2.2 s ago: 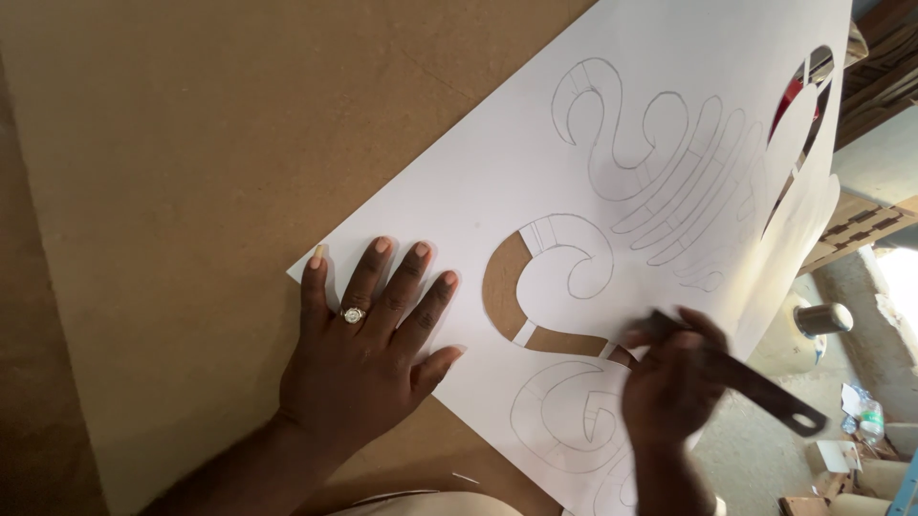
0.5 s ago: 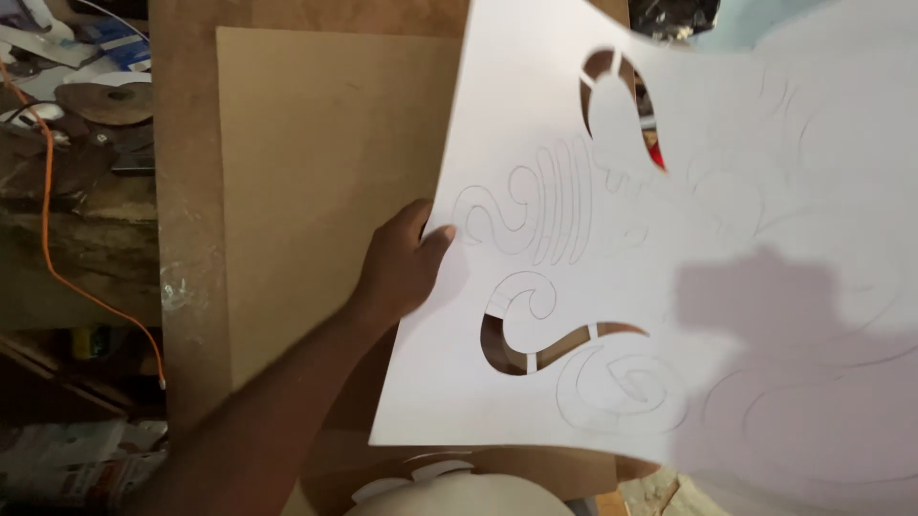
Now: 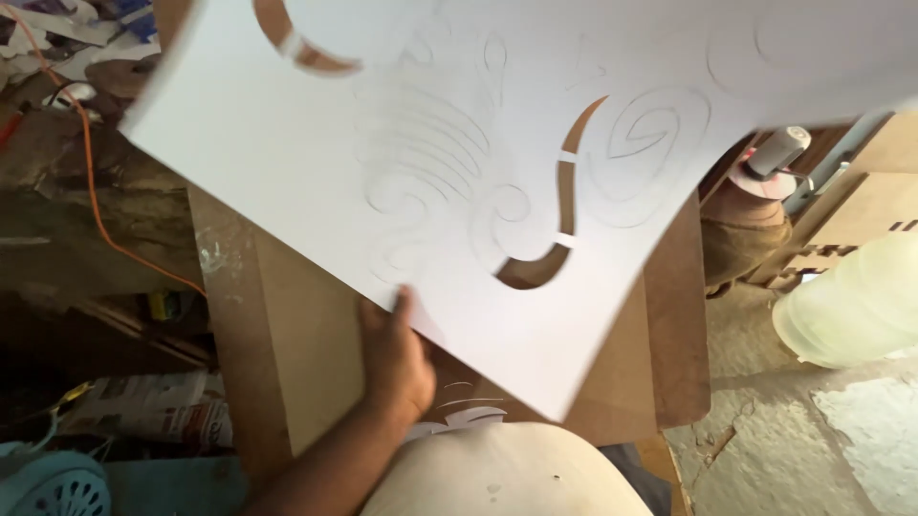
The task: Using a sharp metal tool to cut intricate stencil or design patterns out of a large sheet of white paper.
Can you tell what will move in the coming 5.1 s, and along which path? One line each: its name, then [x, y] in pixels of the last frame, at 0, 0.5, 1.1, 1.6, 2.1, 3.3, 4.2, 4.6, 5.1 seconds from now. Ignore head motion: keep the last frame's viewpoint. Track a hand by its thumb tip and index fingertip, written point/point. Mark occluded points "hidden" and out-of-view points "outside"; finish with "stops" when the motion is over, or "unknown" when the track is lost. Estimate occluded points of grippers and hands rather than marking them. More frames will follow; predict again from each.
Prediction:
large white paper stencil sheet: [488, 115] [501, 230] stops
flat metal cutting knife: hidden [668, 244] [643, 257] [637, 250] [634, 243] [620, 256] [622, 265] [622, 270] [629, 248]
left hand: [401, 289]/[390, 273] [489, 346]/[494, 355] [530, 302]/[520, 242] stops
right hand: [850, 86]/[812, 79] [620, 223]/[619, 212] [595, 247]/[590, 247] [593, 245]/[586, 247] [587, 243]/[582, 247] [577, 261]/[573, 263] [582, 276]/[579, 277] [589, 284]/[583, 283] [584, 237]/[576, 238]

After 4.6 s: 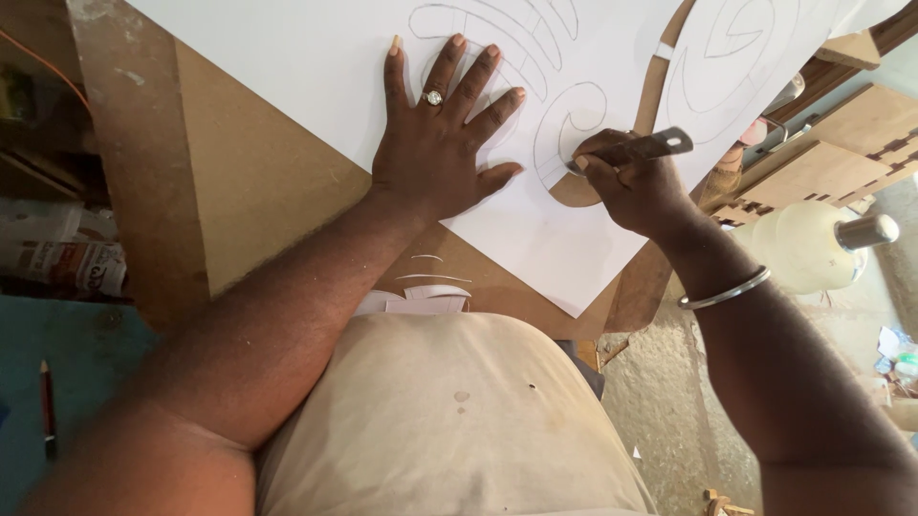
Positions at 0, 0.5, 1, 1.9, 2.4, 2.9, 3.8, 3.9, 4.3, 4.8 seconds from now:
flat metal cutting knife: [631, 151] [651, 121] [650, 116] [642, 114] [628, 118] [623, 123] [618, 126] [617, 128] [613, 133] [611, 139]
right hand: [588, 163]/[581, 161] [602, 99]/[589, 102] [605, 93]/[597, 96] [587, 103]/[582, 104] [575, 114]/[566, 119] [570, 123]/[560, 128] [566, 128]/[557, 131] [565, 131]/[555, 132] [560, 138]/[552, 140] [558, 147]/[552, 148]

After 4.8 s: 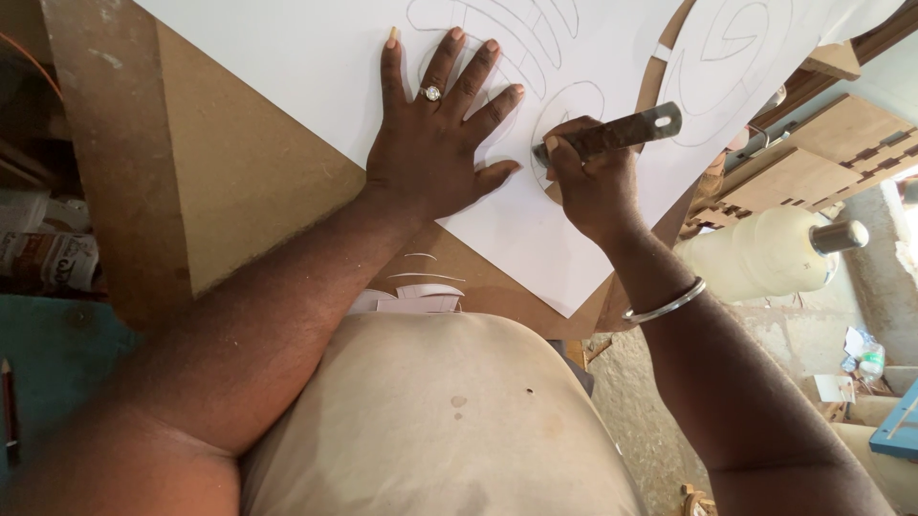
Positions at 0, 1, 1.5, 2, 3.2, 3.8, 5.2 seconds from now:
large white paper stencil sheet: [519, 60] [519, 60] [519, 60] [519, 60] outside outside [705, 38]
flat metal cutting knife: [610, 136] [602, 145] [600, 151] [595, 158] [681, 265] [878, 121] [663, 283]
left hand: [516, 167]/[514, 87] [512, 166]/[513, 87] [511, 169]/[514, 89] [510, 168]/[512, 88] [496, 184]/[522, 83] [491, 172]/[520, 65] [514, 50]/outside
right hand: [556, 144]/[550, 145] [553, 162]/[549, 162] [554, 168]/[547, 164] [552, 171]/[547, 172] [675, 213]/[676, 182] [863, 99]/[838, 79] [633, 284]/[602, 282]

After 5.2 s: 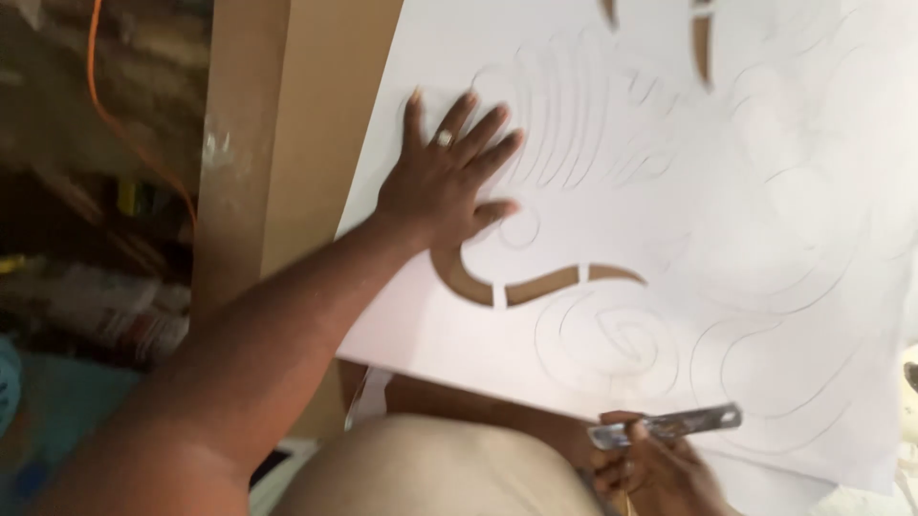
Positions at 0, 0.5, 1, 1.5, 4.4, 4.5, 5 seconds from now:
large white paper stencil sheet: [660, 208] [613, 214] [525, 286] stops
flat metal cutting knife: [667, 426] [590, 256] [575, 244] [564, 242] [570, 205] [568, 206] [555, 202]
left hand: [511, 207]/[513, 133] [506, 220]/[511, 168] [500, 214]/[506, 166] [496, 214]/[500, 167] unknown
right hand: [635, 423]/[605, 418] [539, 244]/[535, 246] [527, 235]/[518, 237] [516, 232]/[507, 235] [524, 213]/[519, 218] [522, 214]/[516, 218] [511, 218]/[510, 222]

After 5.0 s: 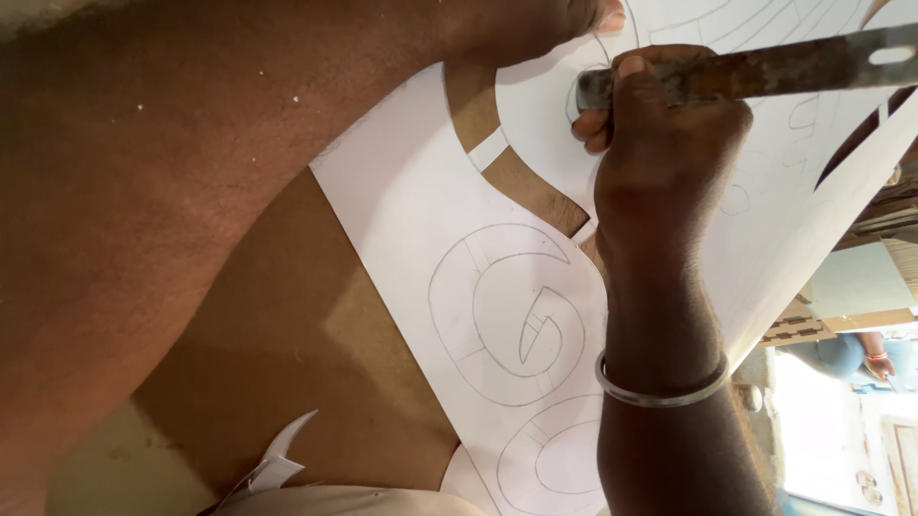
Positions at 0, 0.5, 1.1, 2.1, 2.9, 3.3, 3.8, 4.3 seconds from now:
large white paper stencil sheet: [574, 215] [574, 215] [574, 215] [574, 215] [574, 215] [709, 164] [743, 181] [761, 140]
flat metal cutting knife: [749, 73] [741, 81] [727, 89] [718, 94] [801, 130] [829, 276] [818, 213] [753, 192]
right hand: [629, 62]/[619, 72] [623, 73]/[613, 78] [611, 85]/[600, 101] [592, 105]/[588, 123] [677, 122]/[669, 113] [759, 221]/[758, 201] [754, 177]/[740, 162] [685, 164]/[679, 149]

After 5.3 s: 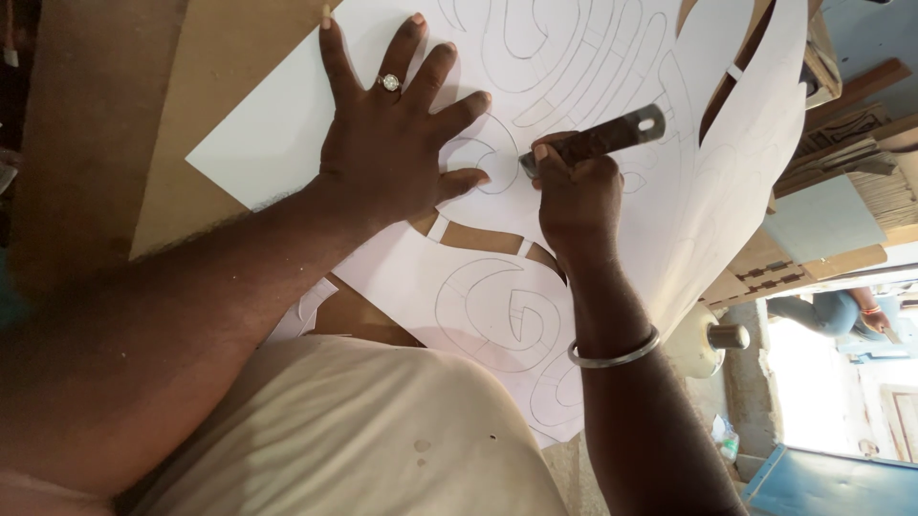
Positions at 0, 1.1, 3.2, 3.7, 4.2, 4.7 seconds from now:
large white paper stencil sheet: [588, 122] [588, 122] [699, 104] [602, 46] [555, 52] [556, 62]
flat metal cutting knife: [594, 142] [581, 188] hidden hidden [581, 106] [578, 92]
left hand: [481, 183]/[480, 97] [475, 188]/[471, 100] [458, 168]/[473, 105] [465, 173]/[475, 107] stops
right hand: [542, 150]/[536, 152] [528, 182]/[520, 183] [823, 415]/[814, 398] [893, 81]/[880, 72] [527, 110]/[525, 105] [526, 104]/[525, 109]

